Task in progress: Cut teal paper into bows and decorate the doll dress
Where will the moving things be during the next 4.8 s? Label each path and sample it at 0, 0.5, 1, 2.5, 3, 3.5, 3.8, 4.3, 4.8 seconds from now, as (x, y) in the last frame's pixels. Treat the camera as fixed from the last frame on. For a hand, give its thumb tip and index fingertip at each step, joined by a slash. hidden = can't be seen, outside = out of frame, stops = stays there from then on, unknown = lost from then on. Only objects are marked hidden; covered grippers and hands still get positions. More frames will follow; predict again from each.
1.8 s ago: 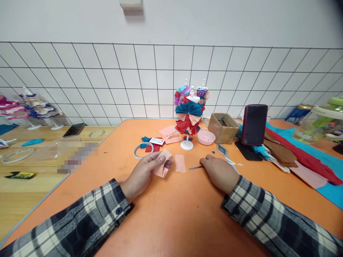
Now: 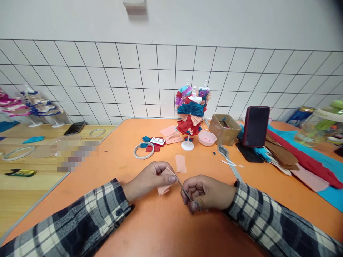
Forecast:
small metal scissors: (185, 191) (186, 193) (186, 195) (186, 191) (189, 184) (187, 182) (187, 186) (187, 185) (200, 164)
folded pink paper: (166, 181) (168, 182) (170, 187) (171, 188) (170, 182) (172, 178) (172, 180) (173, 186) (168, 182)
left hand: (177, 180)/(174, 180) (177, 181)/(180, 175) (180, 189)/(178, 193) (182, 190)/(180, 195) (181, 178)/(177, 187) (178, 178)/(177, 186) (178, 174)/(170, 188) (183, 181)/(178, 191) (178, 173)/(178, 169)
right hand: (189, 214)/(185, 204) (194, 211)/(184, 205) (195, 216)/(185, 208) (191, 206)/(184, 204) (190, 194)/(183, 188) (189, 198)/(184, 187) (194, 196)/(184, 191) (194, 198)/(183, 191) (200, 174)/(199, 161)

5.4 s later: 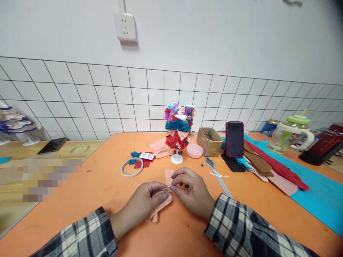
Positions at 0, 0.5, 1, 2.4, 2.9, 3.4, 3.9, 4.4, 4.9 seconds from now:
folded pink paper: (160, 205) (124, 189) hidden (135, 202) (141, 206) (140, 213) (162, 148) (161, 154) (161, 154)
pink paper strip: (168, 188) (167, 183) (167, 185) hidden hidden hidden (145, 179) stops
white tape roll: (132, 167) (132, 167) (131, 167) (143, 180) stops
teal crepe paper piece: (135, 156) (135, 156) (135, 156) (135, 156) (135, 156) (135, 156) (136, 161) (137, 164) (134, 162)
left hand: (172, 194)/(171, 196) (135, 170)/(142, 172) (133, 176)/(135, 179) (139, 178)/(140, 167) (146, 202)/(157, 175) (128, 178)/(138, 172) (145, 160)/(147, 157) (142, 157)/(145, 155) (135, 158)/(135, 152)
right hand: (173, 187)/(171, 187) (174, 172)/(173, 171) (173, 183)/(173, 183) (143, 212)/(141, 200) (164, 198)/(158, 196) (147, 231)/(142, 211) (158, 158)/(157, 159) (156, 160)/(155, 162) (158, 165)/(154, 165)

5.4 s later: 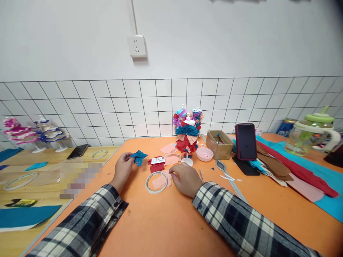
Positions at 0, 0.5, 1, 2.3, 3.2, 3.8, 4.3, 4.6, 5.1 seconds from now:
small metal scissors: (202, 176) (202, 176) (202, 176) (202, 176) (202, 176) (202, 178) (202, 180) (200, 183) (196, 185)
teal crepe paper piece: (139, 157) (173, 170) (175, 173) (173, 174) (184, 198) (182, 223) (171, 187) (161, 176) (159, 175)
left hand: (136, 156)/(134, 155) (166, 174)/(162, 165) (161, 172)/(161, 166) (164, 171)/(160, 171) (168, 184)/(162, 160) (182, 255)/(192, 238) (176, 195)/(180, 185) (172, 185)/(172, 176) (170, 182)/(171, 173)
right hand: (174, 175)/(169, 173) (173, 167)/(172, 168) (177, 170)/(177, 165) (187, 164)/(189, 168) (177, 185)/(177, 185) (176, 192)/(173, 180) (202, 176)/(205, 177) (204, 181)/(205, 185) (208, 189)/(204, 191)

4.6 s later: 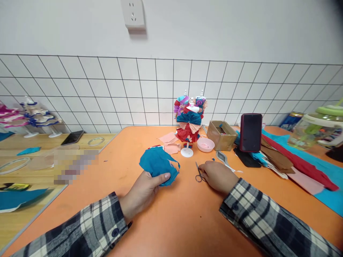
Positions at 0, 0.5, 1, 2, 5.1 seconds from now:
small metal scissors: (199, 173) (195, 175) (194, 174) (184, 201) (185, 200)
left hand: (171, 174)/(171, 166) (169, 171)/(170, 162) (166, 170)/(165, 159) (175, 178)/(171, 165) unknown
right hand: (203, 172)/(204, 175) (207, 179)/(203, 181) (204, 178)/(200, 180) (180, 220)/(181, 204) (178, 214)/(185, 209)

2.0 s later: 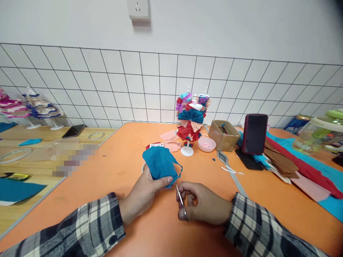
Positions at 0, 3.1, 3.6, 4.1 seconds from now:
right hand: (177, 220)/(179, 204) (175, 214)/(182, 209) (177, 215)/(187, 209) (177, 211)/(185, 210)

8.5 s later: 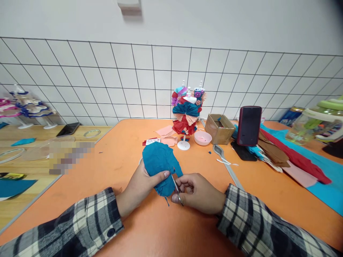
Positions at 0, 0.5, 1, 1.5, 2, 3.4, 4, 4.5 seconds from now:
teal crepe paper piece: (161, 166) (161, 167) (162, 169) (163, 170) (163, 171) (165, 175) stops
left hand: (170, 171)/(163, 159) (169, 172)/(162, 158) (171, 174)/(165, 160) (172, 176)/(166, 161) (174, 178)/(168, 166) (174, 185)/(172, 177) (171, 172)/(165, 159) (172, 175)/(166, 159)
right hand: (169, 201)/(174, 200) (169, 200)/(173, 199) (170, 201)/(175, 199) (170, 200)/(170, 196) (169, 201)/(169, 195) (171, 200)/(170, 194) (169, 201)/(173, 198) (169, 199)/(171, 196)

